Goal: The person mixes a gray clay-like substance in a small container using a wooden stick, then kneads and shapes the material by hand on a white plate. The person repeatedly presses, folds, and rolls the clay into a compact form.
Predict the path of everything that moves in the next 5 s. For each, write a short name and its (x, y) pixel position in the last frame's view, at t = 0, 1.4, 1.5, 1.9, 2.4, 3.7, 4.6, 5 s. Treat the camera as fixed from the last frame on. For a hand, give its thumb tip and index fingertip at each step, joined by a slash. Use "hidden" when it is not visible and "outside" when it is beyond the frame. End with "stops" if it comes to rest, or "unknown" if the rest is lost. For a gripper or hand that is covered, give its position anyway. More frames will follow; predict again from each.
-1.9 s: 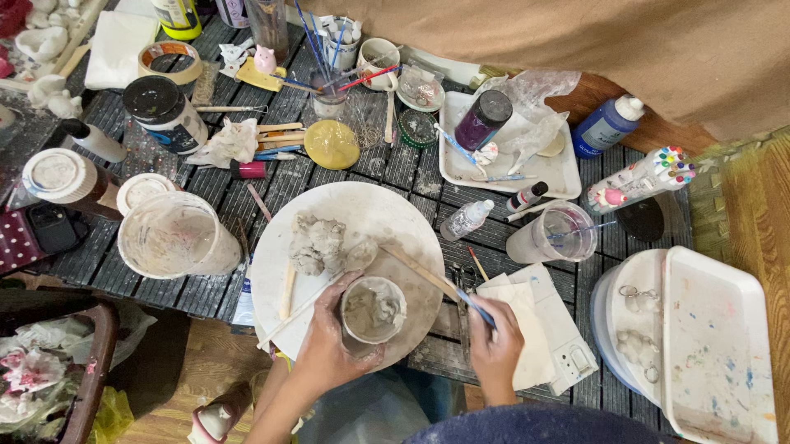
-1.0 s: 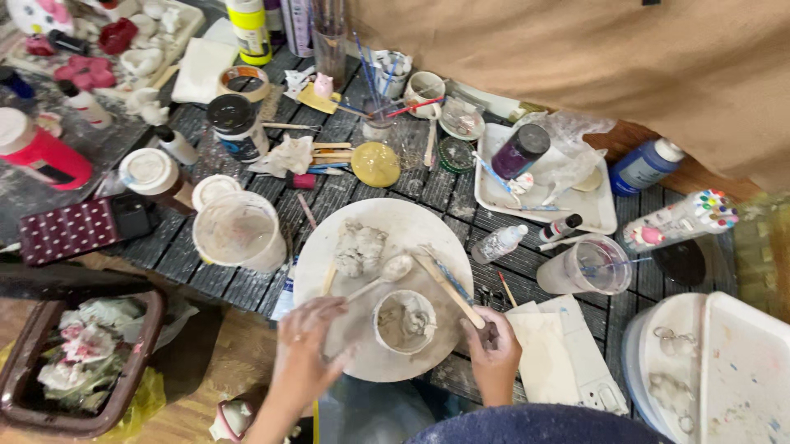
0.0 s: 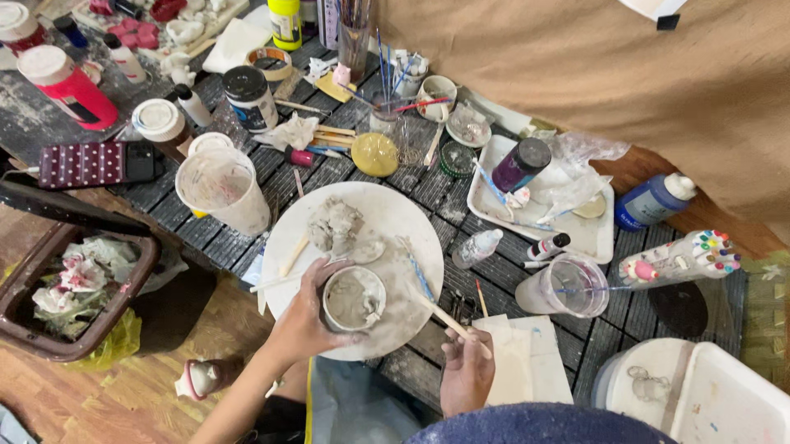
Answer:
small cup of gray clay: (354, 300) (349, 306) (352, 306) (352, 309) (353, 310) (349, 314) (354, 320) (354, 318)
flat wooden stick: (451, 323) (394, 362) (386, 369) (426, 356) (434, 365) (415, 358) (405, 368) (394, 372)
left hand: (363, 339)/(324, 255) (354, 353)/(332, 263) (359, 354)/(335, 264) (363, 347)/(337, 274) (366, 347)/(341, 271) (365, 347)/(334, 288) (364, 352)/(346, 301) (366, 352)/(345, 303)
right hand: (474, 339)/(467, 332) (425, 405)/(419, 385) (416, 404)/(409, 383) (454, 386)/(433, 372) (461, 384)/(448, 381) (420, 382)/(423, 369) (430, 364)/(413, 366) (422, 373)/(403, 375)

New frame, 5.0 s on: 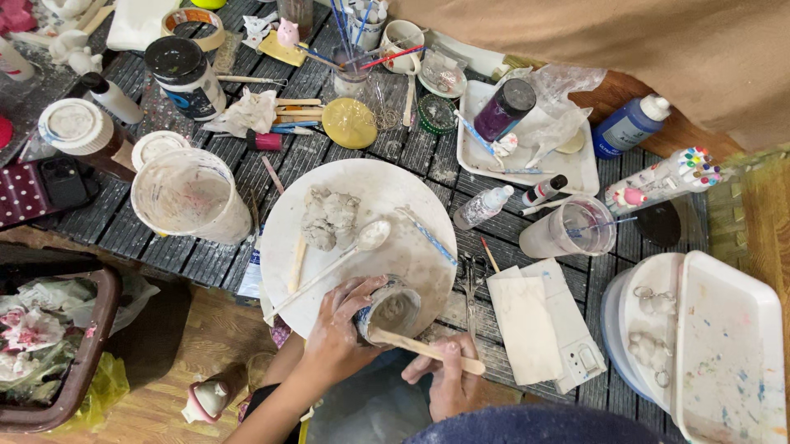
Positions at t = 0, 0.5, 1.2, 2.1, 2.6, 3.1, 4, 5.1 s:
small cup of gray clay: (389, 314) (374, 299) (380, 303) (383, 300) (399, 294) stops
flat wooden stick: (426, 350) (456, 334) (441, 304) (447, 312) (458, 278) (430, 225) (438, 230) (438, 230)
flat wooden stick: (298, 264) (298, 264) (298, 264) (298, 264) (298, 264) (257, 255) (468, 304) (455, 323)
left hand: (396, 340)/(371, 299) (393, 329)/(341, 275) (389, 339)/(347, 269) (401, 331)/(356, 263) (308, 278)/(286, 250) (253, 277)/(223, 251) (428, 386)/(436, 361) (409, 321)/(370, 267)
right hand: (456, 345)/(436, 351) (483, 347)/(468, 338) (473, 331)/(447, 323) (498, 333)/(473, 333) (458, 300)/(451, 279) (448, 289)/(449, 268) (458, 325)/(456, 308) (484, 338)/(477, 324)

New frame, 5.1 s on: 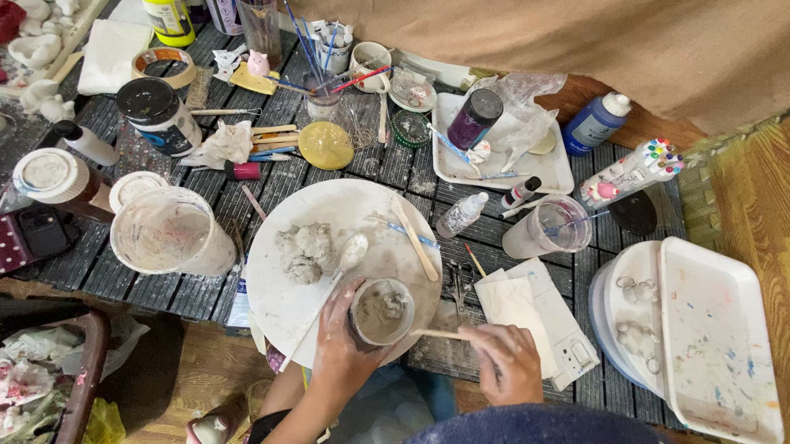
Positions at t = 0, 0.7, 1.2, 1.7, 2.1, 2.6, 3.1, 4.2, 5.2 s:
flat wooden stick: (442, 334) (444, 312) (442, 310) (468, 322) (481, 328) (472, 332) (421, 351) (438, 336) (456, 323)
left hand: (398, 336)/(352, 288) (395, 343)/(345, 294) (399, 342)/(346, 289) (396, 339)/(336, 291) (394, 344)/(337, 284) (397, 354)/(366, 293) (399, 349)/(364, 293) (394, 350)/(359, 299) (386, 344)/(343, 290)
right hand: (475, 345)/(466, 332) (470, 325)/(460, 309) (465, 325)/(459, 309) (483, 337)/(486, 328) (506, 339)/(514, 322) (489, 336)/(496, 317) (432, 383)/(420, 362) (447, 376)/(448, 357) (484, 329)/(475, 327)

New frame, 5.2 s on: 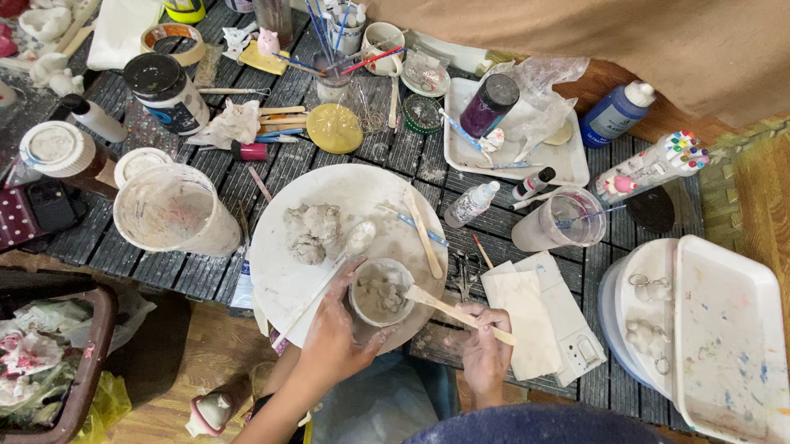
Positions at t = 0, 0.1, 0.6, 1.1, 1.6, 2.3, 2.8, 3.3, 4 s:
flat wooden stick: (423, 234) (423, 234) (423, 234) (427, 246) (425, 250) (424, 310) (472, 318) (452, 315) (456, 308)
flat wooden stick: (460, 316) (460, 316) (482, 302) (405, 266) stops
left hand: (389, 332)/(348, 277) (389, 332)/(349, 277) (393, 335)/(347, 273) (348, 317)/(329, 274) (317, 312)/(305, 280) (386, 334)/(338, 261) stops
right hand: (488, 323)/(480, 321) (491, 325)/(482, 323) (502, 314)/(489, 308) (443, 290)/(450, 278) (429, 275)/(441, 273) (458, 337)/(449, 318) (494, 340)/(491, 327) (474, 326)/(467, 315) (484, 307)/(474, 306)

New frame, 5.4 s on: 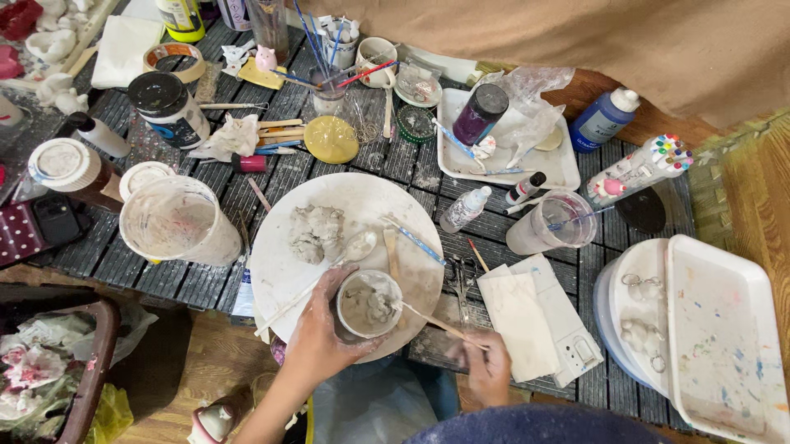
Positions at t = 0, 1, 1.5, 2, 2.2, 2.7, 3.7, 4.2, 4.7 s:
flat wooden stick: (442, 326) (404, 267) stops
blue-handled sculpting tool: (417, 242) (419, 246) (445, 271) (413, 321) (416, 326) (424, 322) (419, 257) (408, 247) (415, 238)
left hand: (385, 337)/(338, 268) (379, 341)/(340, 269) (378, 344)/(338, 270) (376, 341)/(335, 269) (376, 341)/(334, 268) (377, 342)/(336, 269) (360, 349)/(332, 286) (299, 319)/(288, 294) (282, 322)/(263, 304)
right hand: (468, 339)/(468, 335) (432, 268)/(439, 249) (451, 286)/(452, 275) (438, 344)/(433, 326) (444, 345)/(439, 330) (449, 340)/(439, 325) (433, 269)/(435, 259) (420, 271)/(424, 265) (434, 276)/(436, 268)

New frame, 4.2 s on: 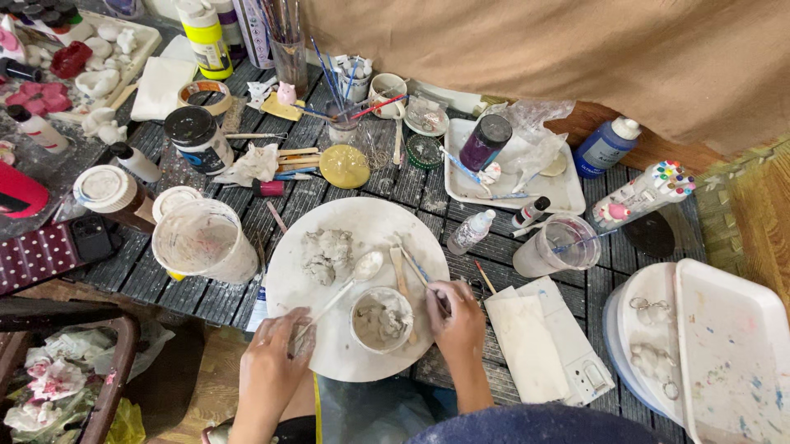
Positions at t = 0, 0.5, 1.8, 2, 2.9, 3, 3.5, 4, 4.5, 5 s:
small cup of gray clay: (381, 319) (381, 319) (389, 319) (391, 323) (399, 330) (400, 330) (397, 326) (398, 328) (396, 323) (393, 322)
long white plastic spoon: (334, 300) (322, 298) (481, 355) (476, 362) (481, 356) (455, 366) (449, 344) (455, 338) (453, 331) (455, 350)
left hand: (311, 336)/(302, 311) (295, 339)/(278, 320) (399, 355)/(364, 285) (402, 359)/(367, 290) (405, 365)/(387, 296) (407, 364)/(387, 294) (406, 357)/(373, 295) (399, 363)/(378, 296) (400, 361)/(374, 296) (401, 356)/(368, 292)
right hand: (428, 291)/(432, 285) (442, 296)/(443, 289) (511, 375)/(495, 368) (511, 381)/(493, 377) (504, 386)/(485, 375) (477, 378)/(453, 375) (453, 341)/(440, 344) (456, 338)/(442, 340) (474, 324)/(458, 329) (471, 360)/(457, 350)

